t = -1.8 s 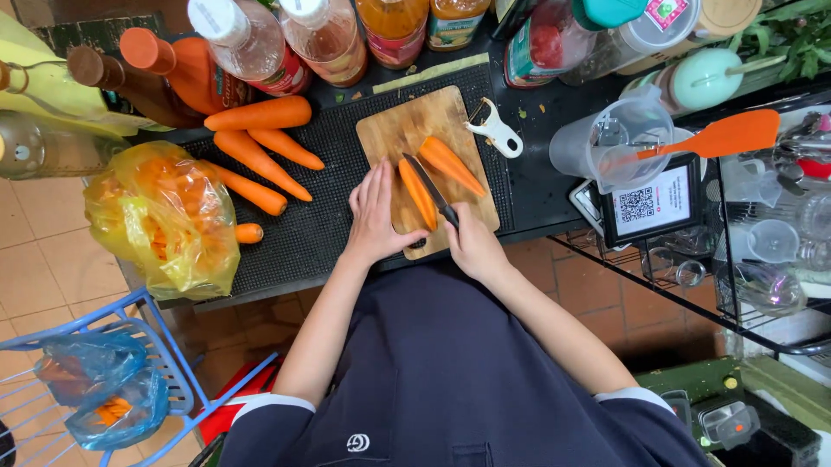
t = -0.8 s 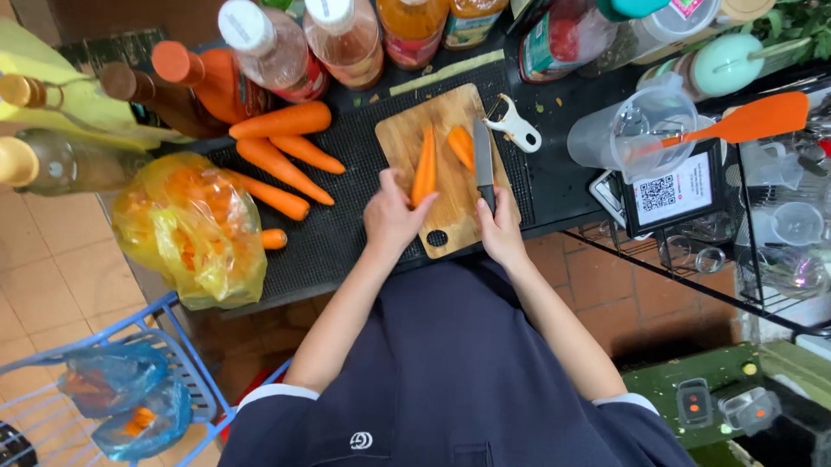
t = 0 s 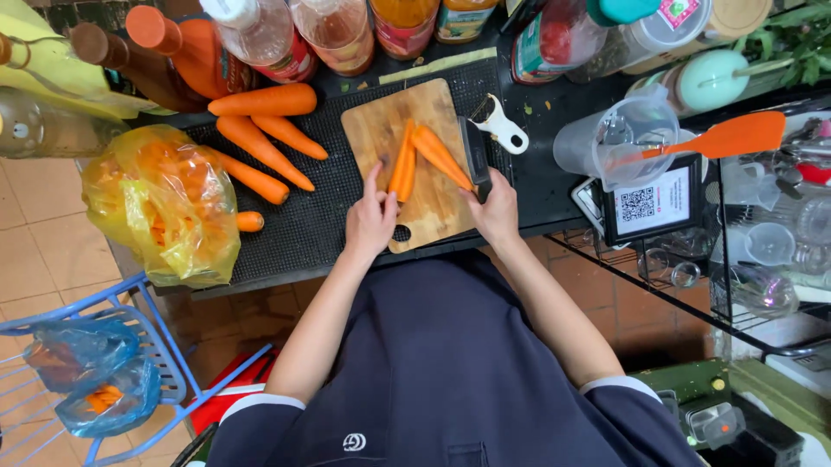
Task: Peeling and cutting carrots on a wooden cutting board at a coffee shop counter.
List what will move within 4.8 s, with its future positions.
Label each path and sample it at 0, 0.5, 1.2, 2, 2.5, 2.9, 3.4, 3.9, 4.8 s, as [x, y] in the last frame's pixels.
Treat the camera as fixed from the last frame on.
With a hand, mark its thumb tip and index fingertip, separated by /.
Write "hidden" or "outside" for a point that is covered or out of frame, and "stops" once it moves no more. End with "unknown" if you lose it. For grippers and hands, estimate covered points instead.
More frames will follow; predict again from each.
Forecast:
black-handled kitchen knife: [476, 162] [449, 170] [403, 207] [393, 208] [392, 205] [398, 216] [397, 213] stops
wooden cutting board: [413, 163] [388, 171] [387, 162] stops
peeled carrot half: [404, 166] [404, 166] [364, 180] [379, 188] [379, 189] [383, 195] stops
left hand: [393, 196]/[377, 163] [367, 206]/[352, 171] [369, 218]/[345, 130] [358, 199]/[363, 156] [363, 154]/[364, 129] [390, 120]/[373, 82] [397, 128]/[386, 92] [397, 131]/[398, 104] [402, 139]/[408, 120]
right hand: [461, 190]/[478, 176] [439, 200]/[455, 183] [408, 237]/[414, 227] [401, 241]/[409, 228] [405, 242]/[410, 229] [404, 242]/[409, 229] [405, 239]/[409, 230] [408, 237]/[411, 230] [406, 233]/[405, 214]

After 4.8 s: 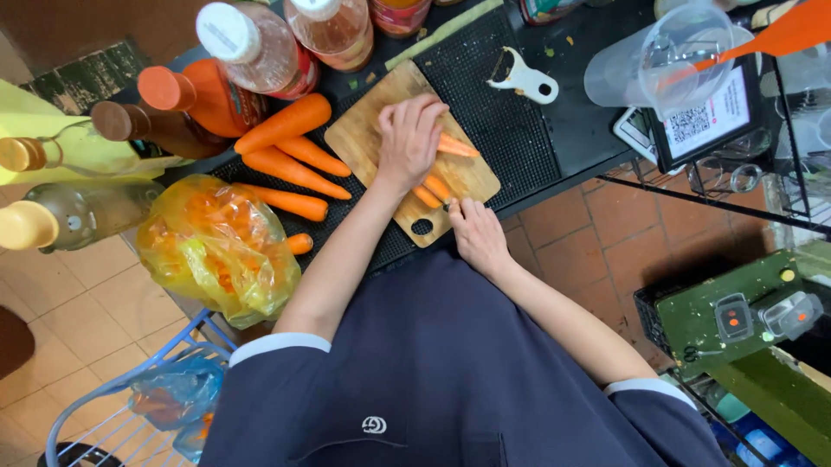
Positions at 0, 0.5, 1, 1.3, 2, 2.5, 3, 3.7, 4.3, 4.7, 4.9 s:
black-handled kitchen knife: [440, 201] [439, 197] [441, 197] [444, 188] [432, 198] [416, 192] [401, 197] [407, 201] [417, 197] [482, 160] [454, 130]
peeled carrot half: [431, 191] [428, 190] [431, 190] [417, 169] [412, 159] [389, 163] [367, 172] [367, 177] [368, 176] [375, 178] [376, 179]
left hand: [439, 126]/[443, 106] [443, 136]/[442, 111] [434, 134]/[434, 116] [424, 194]/[424, 181] [415, 172]/[405, 151] [390, 176]/[377, 160] [364, 182]/[347, 170] [349, 178]/[338, 172] [344, 179]/[332, 175] [365, 182]/[342, 171] [374, 180]/[347, 169]
right hand: [458, 222]/[452, 202] [459, 216]/[451, 198] [461, 217]/[452, 197] [465, 214]/[463, 194] [447, 219]/[447, 200] [432, 218]/[428, 193] [433, 226]/[420, 201] [444, 221]/[428, 202] [448, 217]/[440, 200] [464, 196]/[483, 179] [451, 167]/[466, 143]

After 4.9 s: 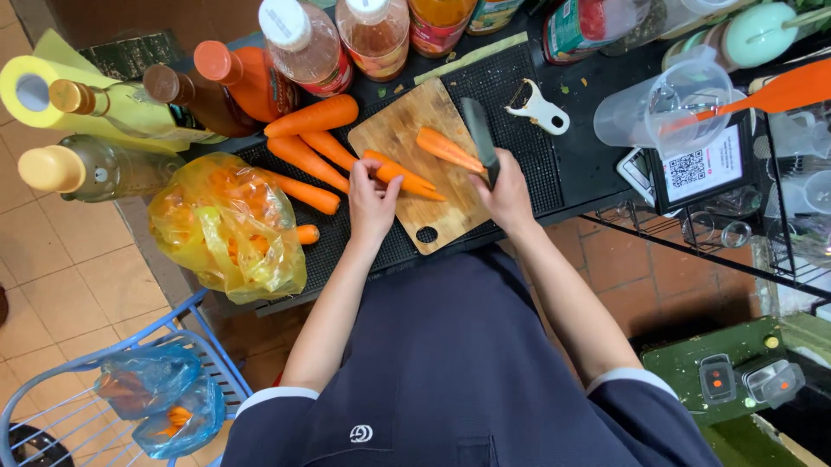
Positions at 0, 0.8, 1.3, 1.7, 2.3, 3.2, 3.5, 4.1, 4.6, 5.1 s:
black-handled kitchen knife: [482, 140] [564, 151] [485, 120] [500, 201] [501, 207] [486, 196] stops
peeled carrot half: [403, 176] [417, 133] [411, 119] stops
peeled carrot half: [448, 149] [494, 158] [470, 187] [472, 189] [473, 197] [460, 185] stops
left hand: [400, 177]/[377, 164] [409, 150]/[403, 122] [429, 195]/[431, 175] [453, 188]/[466, 160] [448, 196]/[455, 176] [431, 189]/[439, 169] stops
right hand: [475, 175]/[492, 153] [518, 153]/[543, 151] [472, 160]/[486, 150] [507, 228]/[511, 220] [512, 231]/[514, 218] [504, 210]/[503, 193] stops

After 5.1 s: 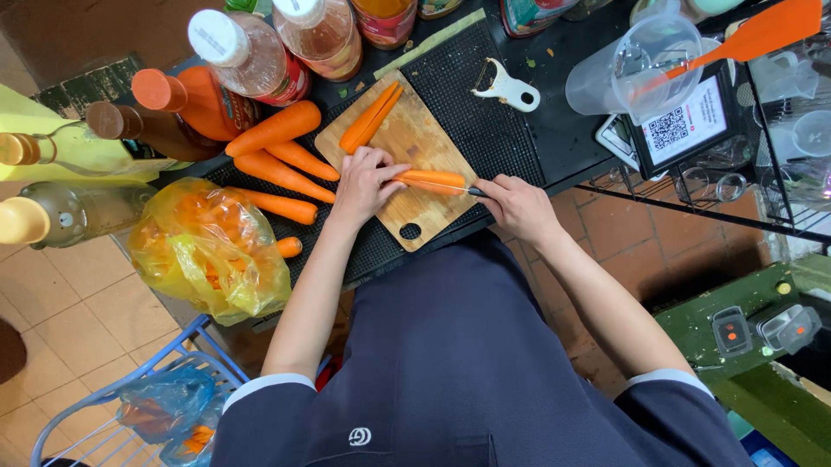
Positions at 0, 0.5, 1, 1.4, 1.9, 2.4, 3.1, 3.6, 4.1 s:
black-handled kitchen knife: [461, 189] [464, 191] [468, 191] [467, 190] [469, 191] [472, 198] [445, 183] [446, 187] [468, 188]
peeled carrot half: [431, 182] [446, 187] [429, 183] [430, 184] [445, 178] [435, 173] [419, 152] [422, 156] [367, 128]
left hand: [404, 190]/[408, 167] [452, 154]/[452, 134] [467, 143]/[466, 130] [467, 149]/[467, 142] [461, 178]/[460, 161] [439, 190]/[446, 179] [417, 167]/[408, 150] [420, 174]/[414, 158] [371, 135]/[361, 124]
right hand: [481, 201]/[476, 184] [482, 200]/[475, 185] [483, 199]/[477, 184] [485, 198]/[475, 180] [480, 205]/[477, 188] [477, 208]/[479, 195] [467, 215]/[467, 195] [464, 214]/[466, 200] [485, 218]/[487, 204]

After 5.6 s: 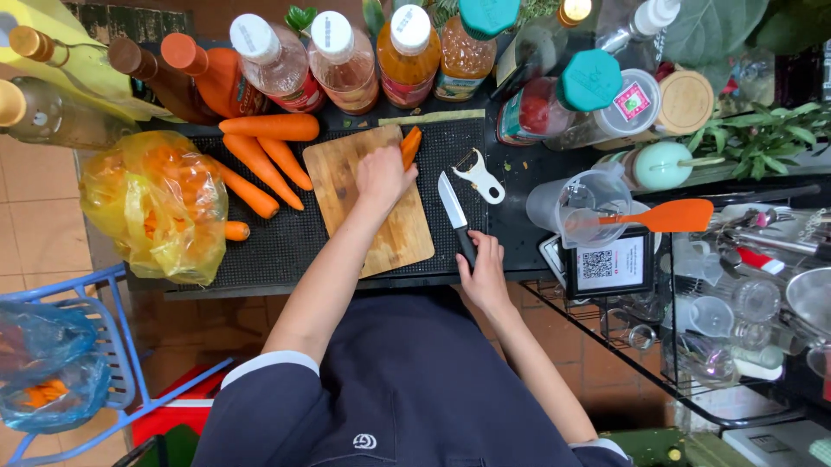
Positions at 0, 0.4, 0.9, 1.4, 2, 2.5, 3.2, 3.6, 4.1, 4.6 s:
black-handled kitchen knife: [456, 218] [455, 83] stops
bunch of carrot sticks: [409, 148] [347, 208] [235, 274] [191, 309] [129, 334] hidden hidden hidden hidden hidden
whole peeled carrot: [235, 231] [235, 231] [235, 231] [235, 231] [235, 231] [235, 231] [235, 231] [235, 231] [235, 231] [319, 132]
left hand: [414, 169]/[392, 157] [349, 200]/[361, 202] [242, 268]/[246, 261] [188, 293]/[198, 295] [138, 319]/[142, 322] [122, 338]/[127, 340] [138, 336]/[136, 332] [216, 223]/[213, 215] [275, 226]/[275, 219] [326, 222]/[332, 214]
right hand: [458, 257]/[470, 232] [446, 258]/[461, 235] [370, 232]/[377, 217] [280, 272]/[275, 253] [270, 278]/[263, 258] [261, 258]/[244, 239] [271, 239]/[257, 219] [294, 193]/[284, 177] [344, 129]/[342, 105] [331, 148]/[334, 124]

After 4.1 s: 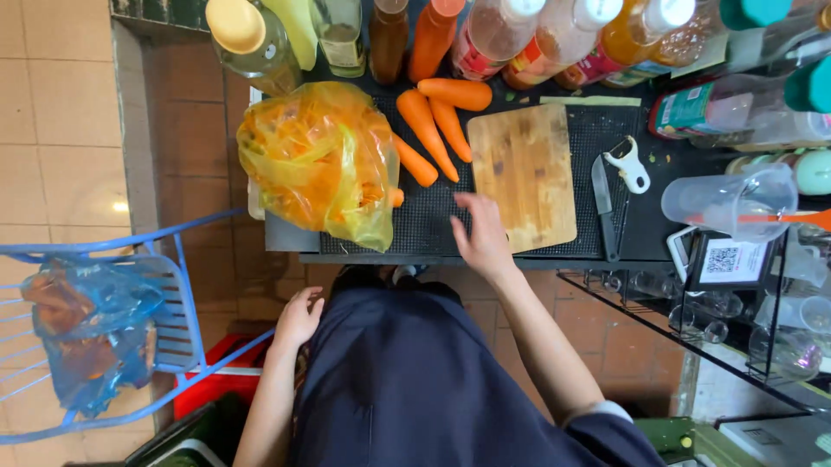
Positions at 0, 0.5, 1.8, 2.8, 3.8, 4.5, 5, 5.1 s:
black-handled kitchen knife: [604, 205] [604, 205] [646, 209] [584, 189] [582, 208] [610, 197] [583, 191] [583, 190]
whole peeled carrot: [395, 197] [434, 232] [563, 208] [562, 198] [555, 201] [535, 203] [548, 204] [548, 204]
left hand: [323, 302]/[320, 291] [418, 319]/[420, 306] [563, 221]/[559, 195] [563, 208]/[558, 186] [553, 209]/[551, 186] [528, 219]/[521, 201] [542, 216]/[542, 198] [543, 215]/[542, 198]
right hand: [452, 223]/[457, 200] [437, 244]/[443, 218] [634, 238]/[646, 211] [579, 218]/[587, 215] [582, 233]/[590, 229] [603, 226]/[605, 229] [581, 219]/[589, 215] [580, 219]/[588, 215]

